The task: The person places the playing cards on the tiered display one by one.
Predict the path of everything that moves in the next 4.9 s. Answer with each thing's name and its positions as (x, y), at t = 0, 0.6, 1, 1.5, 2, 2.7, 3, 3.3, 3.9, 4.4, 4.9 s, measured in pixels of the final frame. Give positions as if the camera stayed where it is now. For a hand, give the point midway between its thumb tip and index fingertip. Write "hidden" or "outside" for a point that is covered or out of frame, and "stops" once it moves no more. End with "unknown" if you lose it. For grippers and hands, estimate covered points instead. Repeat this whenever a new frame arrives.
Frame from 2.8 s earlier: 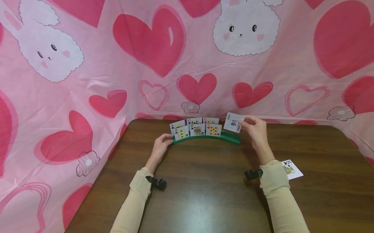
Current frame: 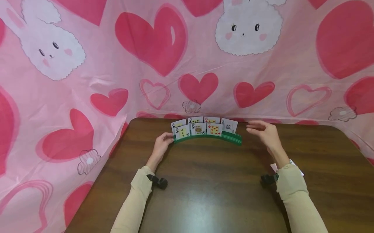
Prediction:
king of clubs playing card: (294, 166) (294, 166) (285, 170) (286, 168) (289, 168) (291, 148) (282, 143) (274, 140) (262, 132) (251, 125) (246, 123)
right hand: (250, 127) (271, 147) (278, 162) (283, 166) (286, 165) (292, 144) (284, 140) (277, 135) (263, 126) (252, 119) (246, 117)

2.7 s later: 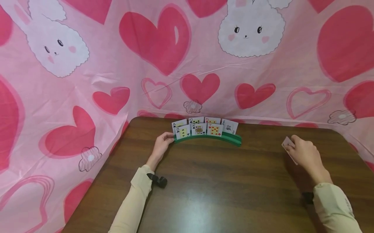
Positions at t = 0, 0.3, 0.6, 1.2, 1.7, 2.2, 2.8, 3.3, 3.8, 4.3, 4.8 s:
king of clubs playing card: (291, 150) (282, 145) (275, 141) (263, 133) (252, 126) (248, 124) (241, 126) (237, 128) (233, 130) stops
right hand: (292, 146) (284, 141) (277, 137) (263, 127) (253, 120) (247, 118) (242, 120) (238, 123) (237, 125) stops

